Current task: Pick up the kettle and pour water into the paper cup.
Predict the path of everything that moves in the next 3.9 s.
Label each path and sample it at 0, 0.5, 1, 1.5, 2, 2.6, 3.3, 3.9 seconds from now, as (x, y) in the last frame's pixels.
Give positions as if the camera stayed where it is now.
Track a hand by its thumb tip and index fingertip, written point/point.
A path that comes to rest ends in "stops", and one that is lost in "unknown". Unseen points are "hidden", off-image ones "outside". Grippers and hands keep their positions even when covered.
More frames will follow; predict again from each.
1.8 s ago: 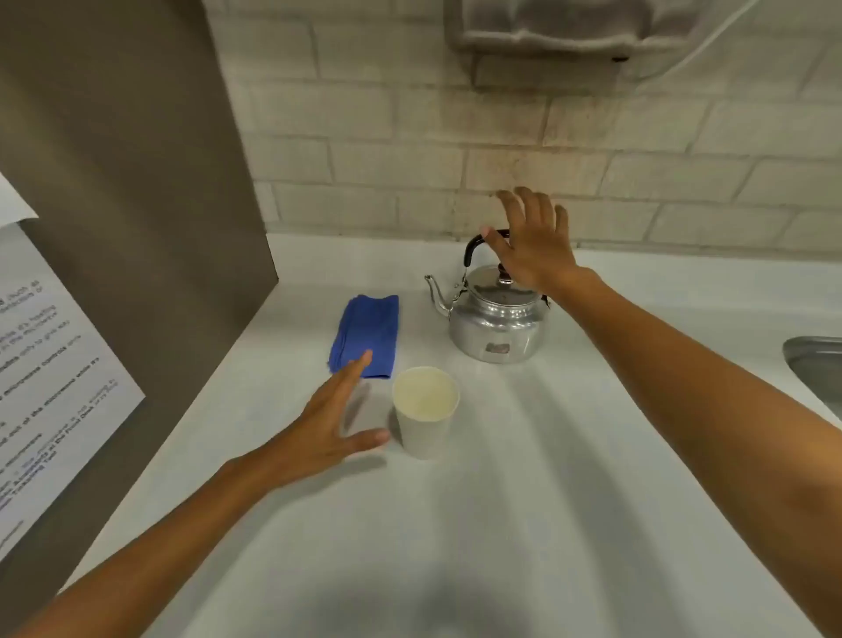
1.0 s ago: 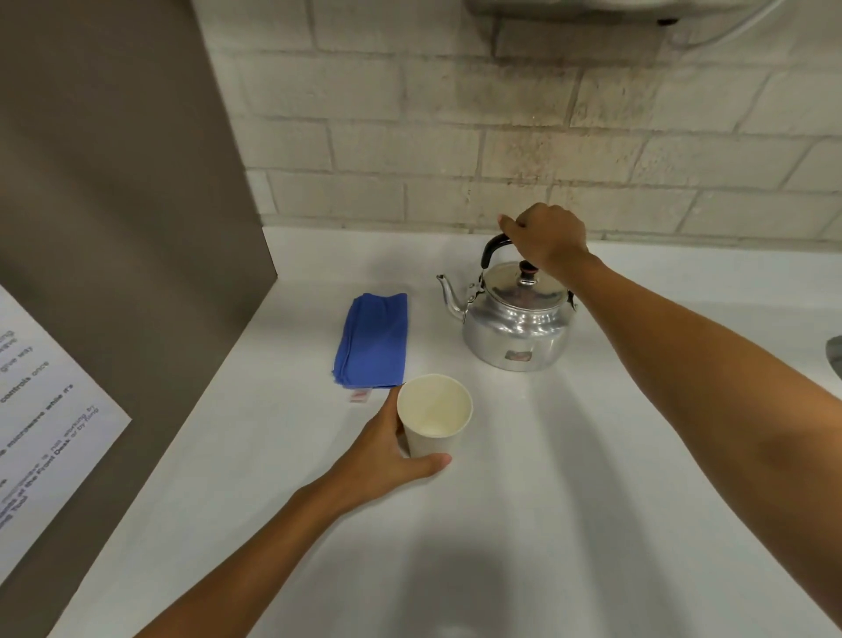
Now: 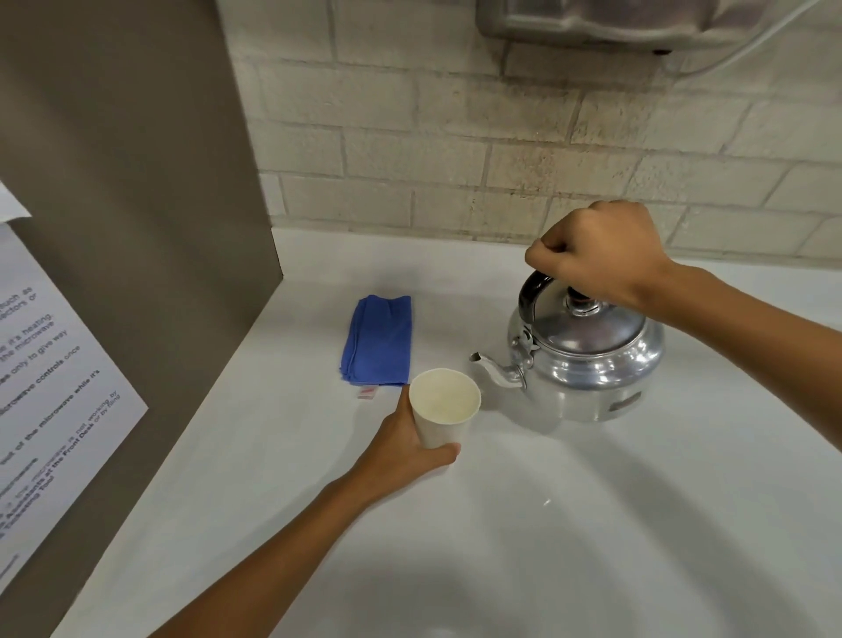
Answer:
silver kettle with black handle: (585, 353) (585, 352) (592, 346) (590, 338) (600, 334) (605, 332) (608, 330) (613, 331)
right hand: (545, 242)/(588, 255) (521, 251)/(565, 263) (515, 250)/(556, 259) (497, 246)/(535, 254) (496, 245)/(533, 249) (493, 243)/(531, 242) (496, 241)/(532, 241) (501, 241)/(537, 243)

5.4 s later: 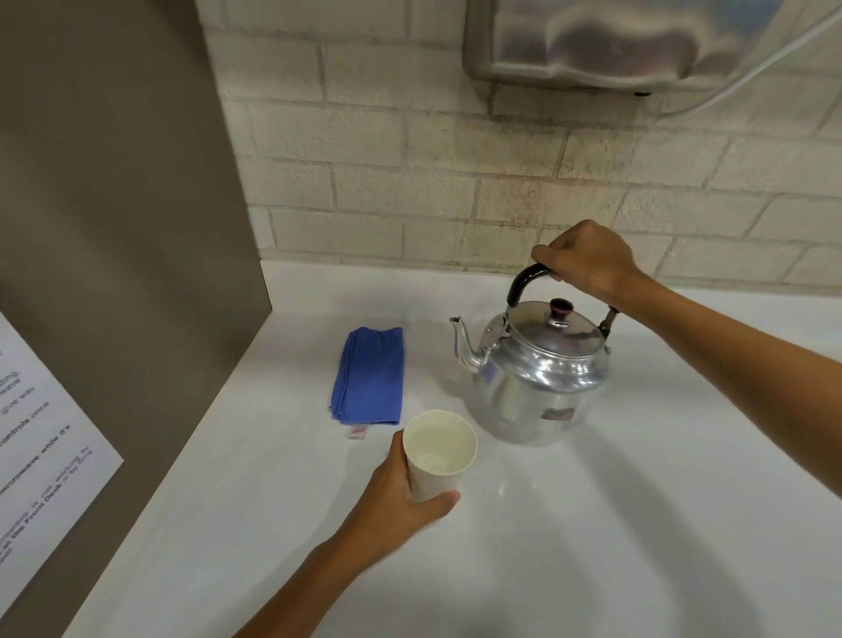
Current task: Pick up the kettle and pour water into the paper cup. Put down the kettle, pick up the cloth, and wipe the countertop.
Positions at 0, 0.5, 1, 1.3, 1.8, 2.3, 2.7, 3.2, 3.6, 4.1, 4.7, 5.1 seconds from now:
silver kettle with black handle: (542, 372) (504, 354) stops
folded blue cloth: (368, 376) (368, 376) (368, 376) (368, 376) (372, 376) (374, 420) (332, 462) (282, 535) (328, 607) outside (656, 603) (574, 542)
left hand: (464, 492)/(438, 430) (458, 492)/(427, 428) (458, 496)/(431, 436) (409, 499)/(381, 402) (398, 368)/(374, 338) (394, 415)/(402, 384) (358, 453)/(356, 412) (318, 526)/(305, 466) (363, 600)/(353, 524) (441, 599)/(427, 526) (367, 514)/(348, 464) (372, 522)/(347, 465)
right hand: (539, 249)/(558, 279) (499, 260)/(506, 278) (497, 244)/(515, 243) (499, 428)/(513, 408) (478, 465)/(495, 420) (470, 460)/(493, 419) (471, 465)/(493, 423) (472, 464)/(494, 424) (472, 463)/(495, 424) (542, 505)/(545, 461) (618, 580)/(629, 554) (544, 537)/(530, 485)

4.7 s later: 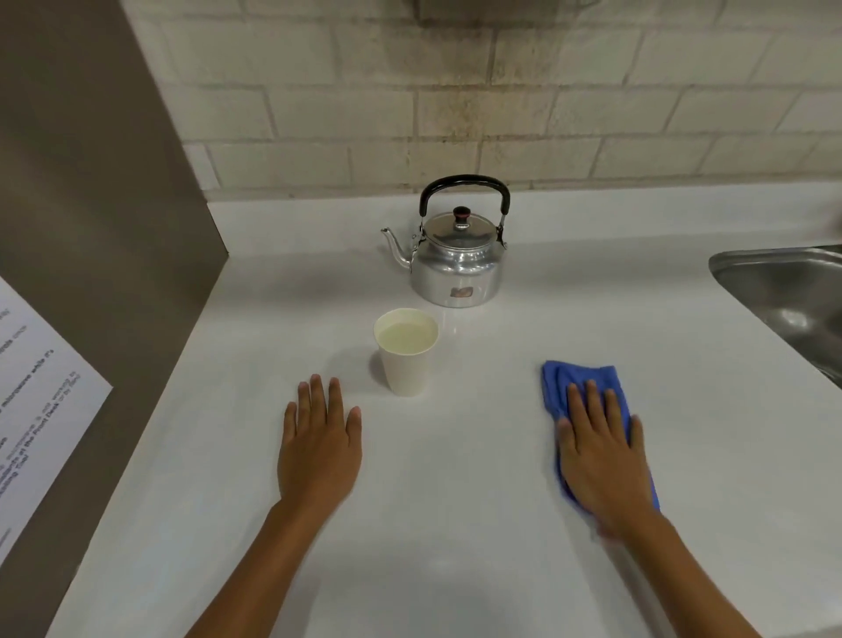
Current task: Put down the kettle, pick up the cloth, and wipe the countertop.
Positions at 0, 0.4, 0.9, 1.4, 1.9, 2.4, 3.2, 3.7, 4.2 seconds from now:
folded blue cloth: (595, 434) (528, 398) (507, 347) (555, 384) (478, 484) (328, 420) (345, 393) (326, 329) (341, 293)
left hand: (351, 406)/(328, 370) (356, 407)/(327, 370) (354, 402)/(326, 386) (361, 406)/(328, 371) (344, 401)/(310, 366) (244, 398)/(222, 363) (371, 382)/(354, 342) (352, 315)/(327, 292) (358, 284)/(346, 262)
right hand: (563, 418)/(574, 405) (503, 395)/(489, 363) (490, 352)/(470, 328) (531, 377)/(523, 354) (444, 497)/(431, 445) (290, 414)/(300, 400) (446, 360)/(450, 334) (445, 358)/(450, 331) (447, 354)/(449, 341)

